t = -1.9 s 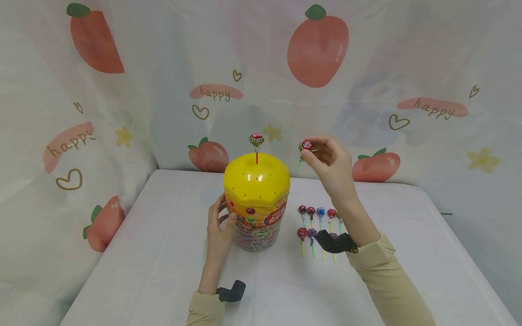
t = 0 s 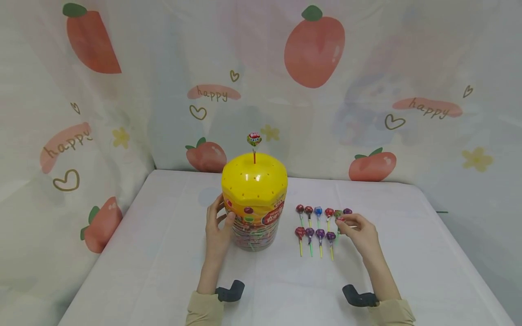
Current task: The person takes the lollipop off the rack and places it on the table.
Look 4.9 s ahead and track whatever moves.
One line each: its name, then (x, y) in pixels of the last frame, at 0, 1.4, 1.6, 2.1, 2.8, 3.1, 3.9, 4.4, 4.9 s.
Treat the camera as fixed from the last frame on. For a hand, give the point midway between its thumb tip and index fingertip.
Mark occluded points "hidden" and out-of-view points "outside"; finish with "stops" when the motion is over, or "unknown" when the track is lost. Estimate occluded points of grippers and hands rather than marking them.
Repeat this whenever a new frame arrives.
green lollipop with green stick: (342, 225) (341, 241) stops
right hand: (348, 217) (351, 236) (352, 235) (355, 222) (348, 195) (343, 184) (310, 156) (283, 143) (264, 140)

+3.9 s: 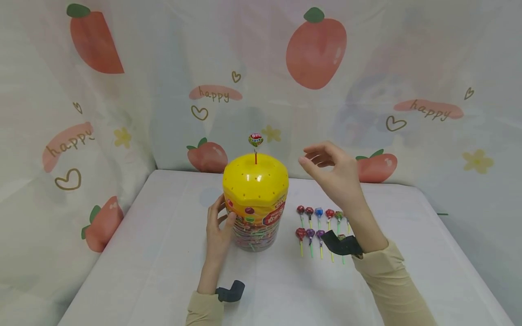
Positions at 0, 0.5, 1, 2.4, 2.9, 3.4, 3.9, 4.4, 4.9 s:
green lollipop with red stick: (256, 142) (256, 142) (255, 142) (272, 141) (289, 154) (308, 170) (324, 190) (339, 210) (352, 228)
right hand: (312, 157) (285, 144) (265, 141) (281, 139) (298, 150) (317, 165) (332, 186) (347, 204) (359, 219)

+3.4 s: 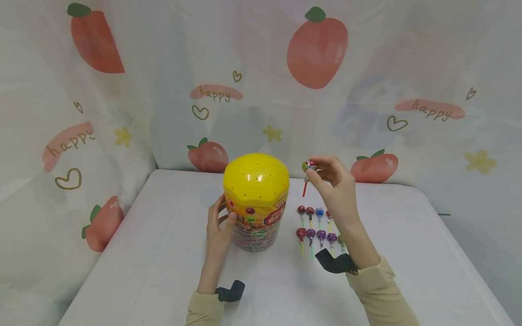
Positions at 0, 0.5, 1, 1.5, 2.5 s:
green lollipop with red stick: (309, 170) (325, 191) (339, 210) (352, 229) (353, 243)
right hand: (318, 166) (333, 186) (348, 204) (360, 219) (362, 237)

